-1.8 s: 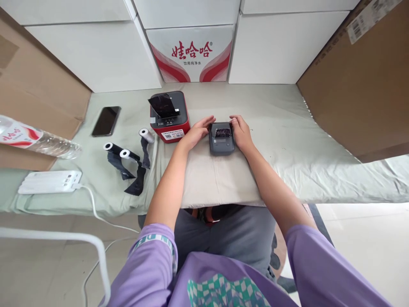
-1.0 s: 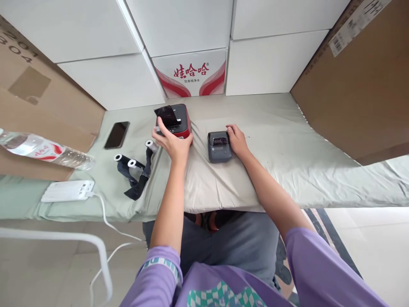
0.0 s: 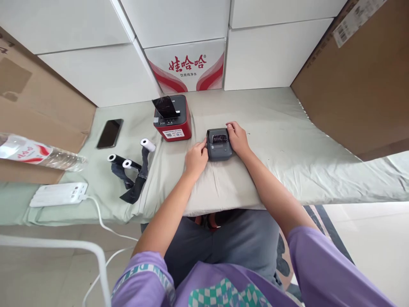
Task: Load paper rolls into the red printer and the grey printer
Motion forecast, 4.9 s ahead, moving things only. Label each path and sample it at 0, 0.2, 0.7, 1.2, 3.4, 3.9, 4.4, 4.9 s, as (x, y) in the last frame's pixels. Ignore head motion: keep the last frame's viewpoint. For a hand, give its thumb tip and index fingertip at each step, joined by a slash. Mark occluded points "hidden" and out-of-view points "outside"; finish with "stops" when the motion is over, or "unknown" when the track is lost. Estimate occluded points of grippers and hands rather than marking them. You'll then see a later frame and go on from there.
white paper roll with dark tail: (148, 145) (148, 145) (148, 145) (148, 145) (148, 145) (146, 147) (204, 111) (216, 130)
right hand: (228, 123)/(225, 128) (229, 123)/(224, 128) (230, 122)/(225, 129) (240, 120)/(230, 125) (166, 149)/(165, 146) (149, 146)/(142, 145) (204, 113)/(199, 102) (213, 133)/(210, 128)

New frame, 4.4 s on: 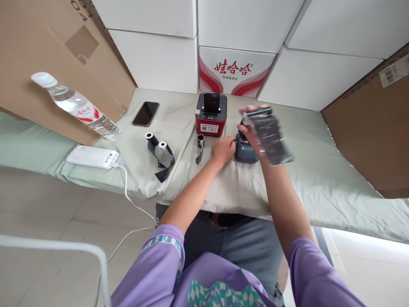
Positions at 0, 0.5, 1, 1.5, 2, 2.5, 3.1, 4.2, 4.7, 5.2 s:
white paper roll with dark tail: (257, 113) (250, 134) (249, 134) (248, 132) (247, 132) (251, 128) (249, 137) hidden hidden hidden
left hand: (232, 141)/(238, 141) (232, 142)/(237, 141) (232, 141)/(237, 137) (246, 141)/(243, 124) (247, 142)/(240, 127) (246, 141)/(238, 121) (238, 137)/(236, 122) (241, 141)/(244, 131) stops
right hand: (261, 115)/(253, 104) (247, 137)/(243, 131) (249, 136)/(243, 130) (242, 132)/(239, 128) (243, 138)/(240, 131) (249, 133)/(247, 126) (248, 140)/(245, 132) (253, 143)/(249, 131) (255, 135)/(252, 128) (201, 120)/(196, 117)

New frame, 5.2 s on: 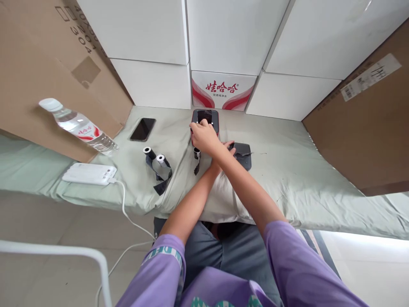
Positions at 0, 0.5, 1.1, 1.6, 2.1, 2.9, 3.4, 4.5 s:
white paper roll with dark tail: (162, 162) (162, 162) (162, 162) (162, 162) (162, 162) (157, 142) (201, 110) hidden
slim black-wrapped paper roll: hidden hidden (205, 122) (204, 119) (174, 142) (174, 144) stops
right hand: (196, 134)/(190, 131) (199, 136)/(192, 134) (216, 113)/(209, 114) (210, 124)/(206, 123) (174, 145)/(172, 141) (159, 142)/(157, 140) (204, 116)/(194, 121) (206, 110)/(203, 112)

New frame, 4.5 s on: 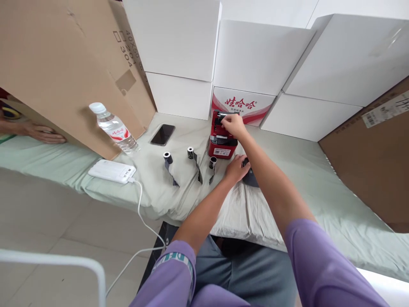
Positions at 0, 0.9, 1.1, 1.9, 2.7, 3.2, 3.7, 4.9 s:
small grey printer: (251, 177) (251, 177) (251, 177) (251, 177) (263, 172) (264, 172) (262, 170) (256, 170)
white paper roll with dark tail: hidden hidden hidden hidden hidden hidden (255, 164) (185, 164)
left hand: (249, 163)/(250, 160) (249, 162)/(250, 157) (249, 162)/(249, 158) (239, 169)/(244, 167) (237, 166)/(244, 166) stops
right hand: (225, 123)/(221, 124) (231, 128)/(227, 129) (227, 127)/(229, 132) (270, 153)/(262, 153) (275, 155)/(266, 155) (285, 157)/(277, 157) (269, 157)/(265, 155) (183, 162)/(180, 159)

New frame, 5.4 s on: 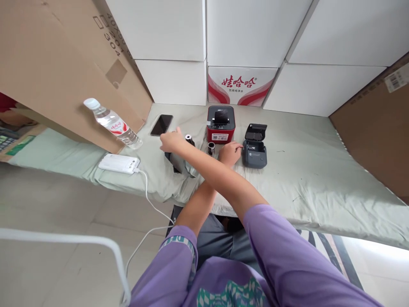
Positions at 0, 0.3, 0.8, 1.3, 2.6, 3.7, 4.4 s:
black-wrapped paper roll: (167, 148) (184, 134) (269, 130) (262, 135) (255, 144) (255, 148) hidden
left hand: (238, 148)/(245, 149) (237, 148)/(244, 148) (236, 148)/(243, 148) (236, 147)/(244, 148) (238, 147)/(245, 147) (238, 146)/(245, 144) (246, 147)/(246, 141)
right hand: (160, 147)/(165, 141) (184, 138)/(188, 130) (266, 135)/(269, 123) (262, 138)/(266, 136) (259, 144)/(265, 144) (273, 130)/(266, 129) (260, 148)/(256, 138)

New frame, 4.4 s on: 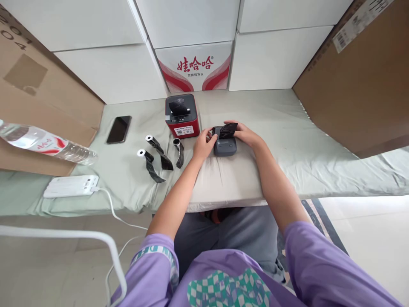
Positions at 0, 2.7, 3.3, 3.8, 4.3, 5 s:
white paper roll with dark tail: hidden (115, 145) (122, 150) (125, 146) stops
slim black-wrapped paper roll: (152, 141) (152, 141) (152, 141) (147, 118) (179, 100) hidden
left hand: (216, 134)/(215, 128) (127, 149)/(124, 146) (135, 143)/(139, 133) (147, 111)/(153, 104) (181, 106)/(185, 96) (186, 83)/(188, 82)
right hand: (227, 133)/(223, 123) (232, 115)/(232, 118) stops

